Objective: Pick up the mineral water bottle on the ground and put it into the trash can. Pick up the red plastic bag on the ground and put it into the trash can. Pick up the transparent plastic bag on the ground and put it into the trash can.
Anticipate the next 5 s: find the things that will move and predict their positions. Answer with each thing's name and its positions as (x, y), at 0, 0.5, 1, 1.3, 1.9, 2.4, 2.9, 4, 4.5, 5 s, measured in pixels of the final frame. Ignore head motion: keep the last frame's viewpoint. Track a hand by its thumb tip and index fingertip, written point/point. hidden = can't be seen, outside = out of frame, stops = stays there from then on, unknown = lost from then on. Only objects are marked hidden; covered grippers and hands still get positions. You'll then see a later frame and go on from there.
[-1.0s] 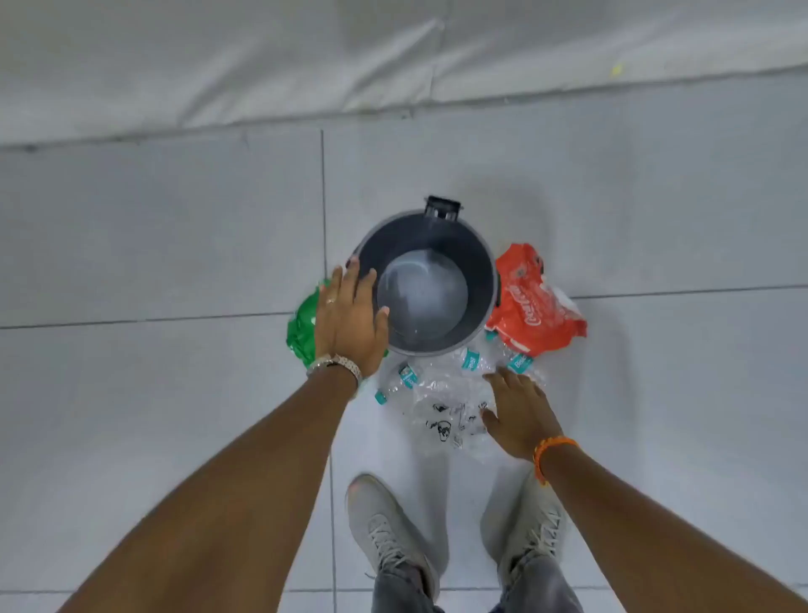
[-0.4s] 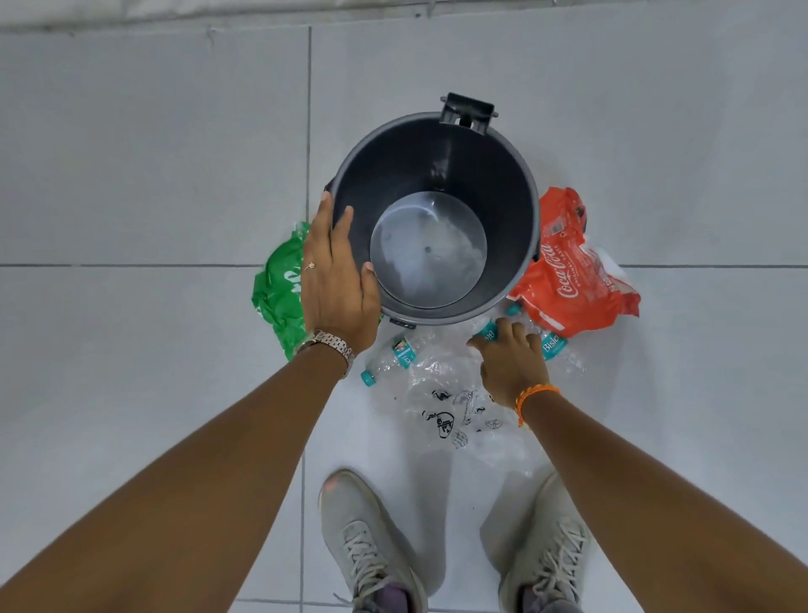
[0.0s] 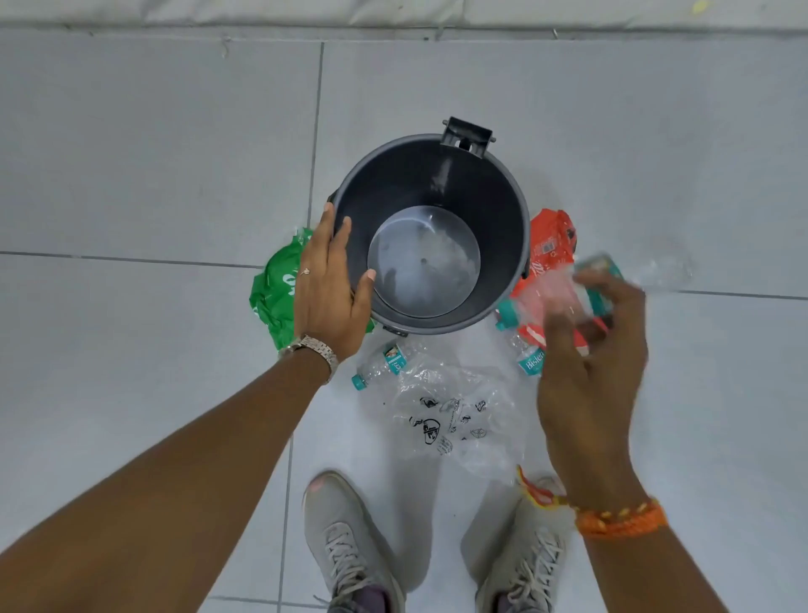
small clear water bottle with teal label: (593, 286) (414, 245) (414, 245) (414, 245) hidden hidden hidden hidden hidden hidden
small clear water bottle with teal label: (530, 359) (530, 359) (513, 359) (559, 275) (422, 252) hidden hidden hidden hidden hidden
red Coca-Cola plastic bag: (550, 259) (550, 259) (550, 259) (550, 259) (575, 290) (385, 214) (410, 257) stops
transparent plastic bag with black print: (454, 417) (454, 417) (454, 417) (454, 417) (454, 417) (454, 417) (454, 417) (454, 417) (468, 430) (522, 103)
left hand: (367, 270)/(345, 219) (360, 268)/(337, 216) (356, 268)/(337, 216) (358, 270)/(337, 215) (355, 269)/(337, 215) (355, 268)/(342, 235) (349, 261)/(328, 215) (350, 268)/(354, 230) (348, 269)/(357, 237) (300, 287)/(290, 234)
right hand: (553, 301)/(568, 276) (535, 338)/(542, 326) (505, 375)/(536, 332) (575, 254)/(631, 243) (544, 342)/(548, 316) (433, 276)/(421, 235) (402, 423)/(386, 411) (510, 398)/(518, 374) (530, 434)/(556, 423) (659, 219)/(718, 143)

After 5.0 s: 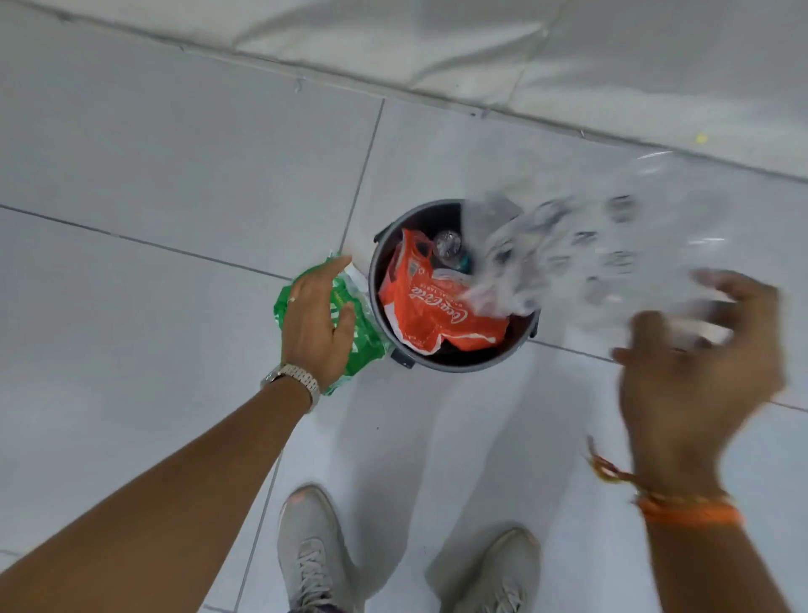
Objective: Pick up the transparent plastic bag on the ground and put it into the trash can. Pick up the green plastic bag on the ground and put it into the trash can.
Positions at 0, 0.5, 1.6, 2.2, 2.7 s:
transparent plastic bag with black print: (593, 246) (434, 292) (468, 301) hidden hidden
green Sprite plastic bag: (341, 319) (341, 319) (416, 187) (449, 284) (434, 287)
left hand: (343, 309)/(344, 262) (312, 396)/(315, 361) (393, 272)/(384, 250) (465, 338)/(485, 259) (442, 329)/(463, 266)
right hand: (657, 319)/(707, 275) (451, 332)/(455, 311) (533, 298)/(520, 281) (562, 304)/(552, 290) (561, 305)/(551, 292)

